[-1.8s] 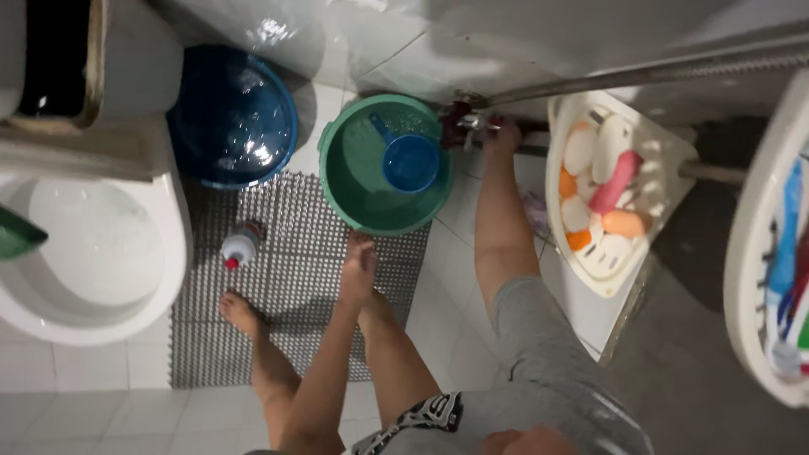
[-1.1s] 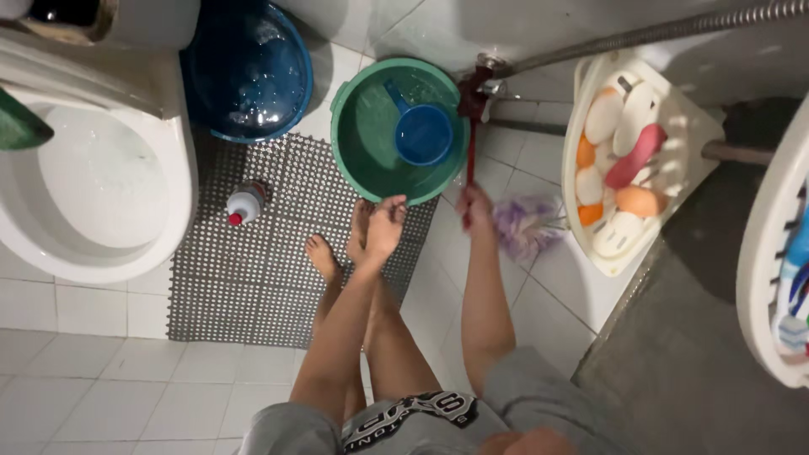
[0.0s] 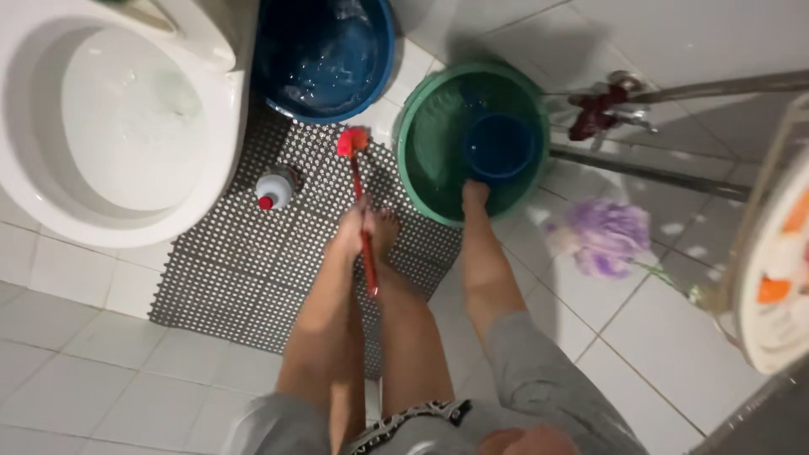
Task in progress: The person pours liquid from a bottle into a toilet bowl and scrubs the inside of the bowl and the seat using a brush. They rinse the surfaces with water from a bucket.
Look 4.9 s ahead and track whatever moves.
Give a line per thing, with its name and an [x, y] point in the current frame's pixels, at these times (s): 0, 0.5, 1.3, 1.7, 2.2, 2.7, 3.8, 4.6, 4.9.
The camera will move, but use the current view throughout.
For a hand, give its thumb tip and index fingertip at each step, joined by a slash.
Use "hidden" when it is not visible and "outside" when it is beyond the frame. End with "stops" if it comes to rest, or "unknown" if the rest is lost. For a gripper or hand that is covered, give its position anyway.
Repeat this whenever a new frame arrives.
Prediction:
red long-handled toilet brush: [362, 212] [379, 181] [144, 227] [13, 241] outside outside [3, 246] outside outside
left hand: [367, 193]/[372, 200] [395, 163]/[399, 172] [178, 242]/[178, 237] [27, 311]/[58, 303] outside outside outside outside outside
right hand: [450, 164]/[443, 173] [377, 176]/[381, 198] [178, 251]/[174, 221] [24, 268]/[26, 253] outside outside outside outside outside

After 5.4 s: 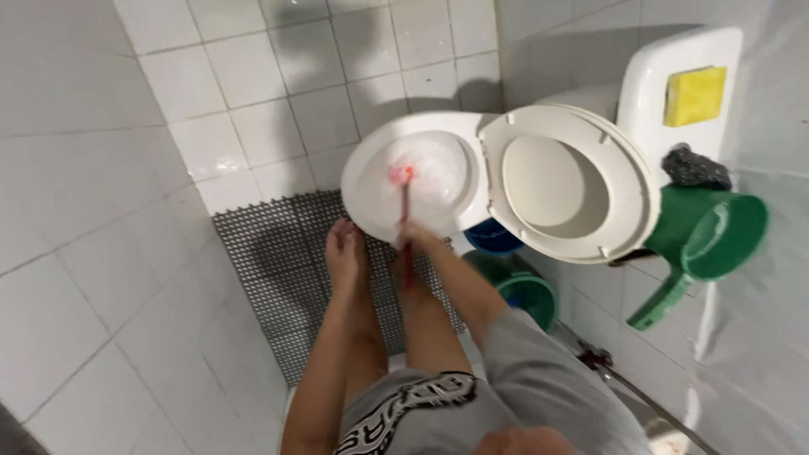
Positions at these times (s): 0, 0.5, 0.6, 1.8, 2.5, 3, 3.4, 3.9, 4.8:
red long-handled toilet brush: [406, 225] [461, 239] [421, 243] [455, 199] [397, 219] [440, 218] [436, 206] [427, 202] [417, 237]
left hand: [350, 232]/[345, 220] [350, 225]/[346, 214] [352, 225]/[350, 212] [398, 217]/[397, 204] [365, 224]/[361, 210] [362, 230]/[359, 217] [352, 234]/[348, 220] [355, 233]/[352, 219] [369, 225]/[367, 210]
right hand: [399, 208]/[385, 204] [433, 212]/[418, 204] [415, 215]/[401, 207] [447, 187]/[438, 173] [407, 203]/[397, 195] [416, 191]/[410, 186] [410, 213]/[403, 208] [400, 199]/[397, 197] [400, 217]/[398, 216]

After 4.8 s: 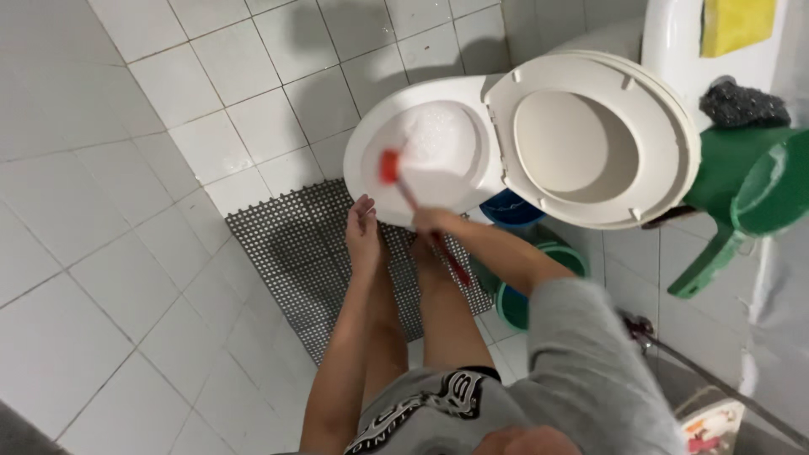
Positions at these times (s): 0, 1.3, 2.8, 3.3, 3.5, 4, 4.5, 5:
red long-handled toilet brush: [425, 220] [422, 215] [421, 210] [439, 175] [416, 192] [445, 200] [441, 181] [411, 220]
left hand: [368, 212]/[365, 197] [364, 213]/[359, 199] [370, 218]/[365, 204] [362, 224]/[355, 209] [363, 223]/[356, 206] [366, 219]/[361, 203] [362, 226]/[356, 211] [350, 234]/[346, 221]
right hand: [404, 200]/[402, 199] [393, 193]/[393, 196] [420, 177]/[422, 185] [434, 142]/[434, 152] [417, 156]/[418, 167] [448, 156]/[444, 168] [421, 166]/[426, 172] [401, 207]/[401, 201]

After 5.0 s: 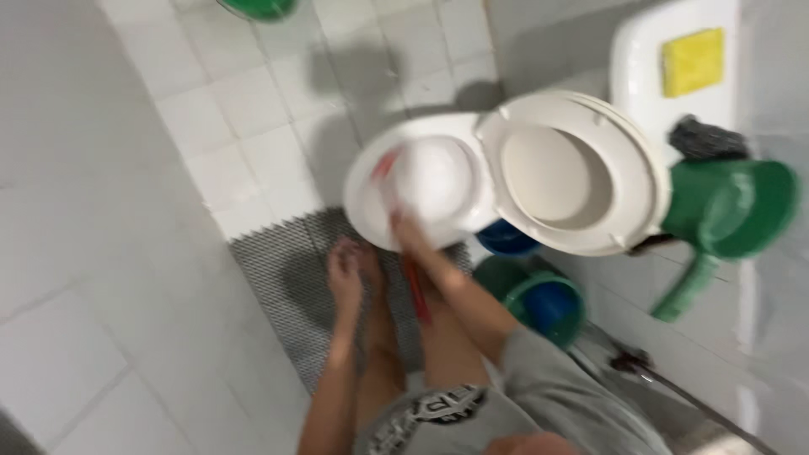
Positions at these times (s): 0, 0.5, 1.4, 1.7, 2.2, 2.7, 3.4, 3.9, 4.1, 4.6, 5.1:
red long-handled toilet brush: [402, 234] [440, 240] [429, 252] [428, 242] [409, 269] [455, 204] [436, 183] [451, 301] [485, 286] [496, 303] [469, 322]
left hand: [342, 244]/[338, 232] [347, 246]/[343, 229] [354, 243]/[351, 228] [355, 241]/[353, 225] [347, 255]/[343, 240] [349, 248]/[345, 230] [346, 263]/[342, 245] [364, 316]/[357, 298] [379, 332]/[370, 314] [398, 325]/[392, 308] [490, 283]/[490, 259]
right hand: [393, 220]/[393, 215] [415, 238]/[411, 232] [419, 255]/[410, 244] [412, 237]/[402, 225] [412, 268]/[412, 245] [436, 218]/[440, 192] [425, 212]/[428, 183] [456, 301]/[455, 281] [484, 301]/[481, 277] [491, 302]/[501, 281] [470, 303]/[475, 288]

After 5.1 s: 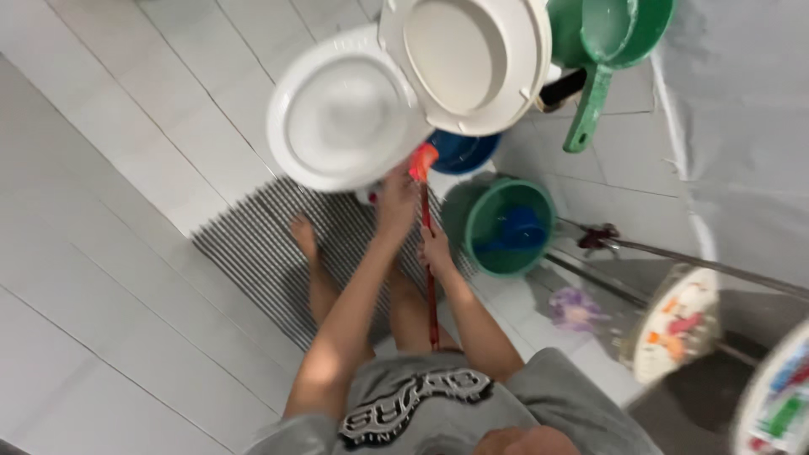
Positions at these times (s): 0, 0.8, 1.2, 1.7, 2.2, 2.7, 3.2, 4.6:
red long-handled toilet brush: [429, 246] [443, 185] [474, 154] [446, 87] [439, 93] [468, 129] [493, 160] [483, 144]
cream toilet seat with lid: [463, 48] [385, 110] [385, 106] [395, 103] [393, 100] [390, 104] [394, 97] [385, 105]
left hand: [415, 184]/[411, 162] [383, 146]/[374, 136] [382, 142]/[374, 133] [414, 121]/[403, 112] [410, 115]/[399, 103] [402, 119]/[390, 108] [414, 104]/[404, 95] [396, 119]/[385, 109]
right hand: [423, 226]/[428, 213] [438, 189]/[445, 177] [469, 156]/[476, 133] [442, 97]/[449, 72] [440, 114]/[443, 82] [462, 147]/[472, 113] [489, 167]/[492, 128] [471, 145]/[479, 111]

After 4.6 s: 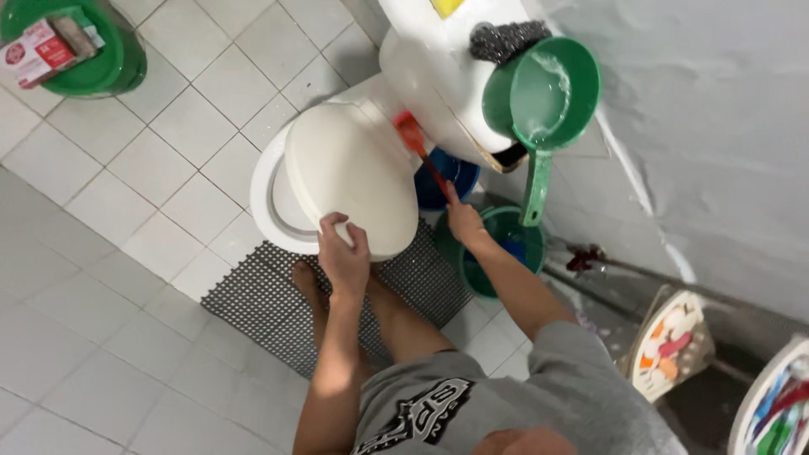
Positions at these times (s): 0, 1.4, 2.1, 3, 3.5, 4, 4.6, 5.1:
red long-handled toilet brush: [453, 197] [405, 267] [419, 250] [406, 181] [411, 188] [440, 256] [333, 199] [313, 217]
cream toilet seat with lid: [351, 179] [427, 137] [418, 132] stops
left hand: [353, 223]/[341, 216] [462, 167]/[443, 129] [283, 284]/[265, 258] [310, 262]/[299, 233] [328, 270]/[321, 238] [285, 264]/[274, 233] [244, 284]/[232, 260] [245, 298]/[234, 274]
right hand: [441, 199]/[443, 168] [405, 243]/[409, 244] [414, 252]/[432, 249] [395, 186]/[411, 187] [394, 185]/[413, 187] [425, 243]/[440, 248] [330, 203]/[324, 182] [320, 233]/[314, 210]

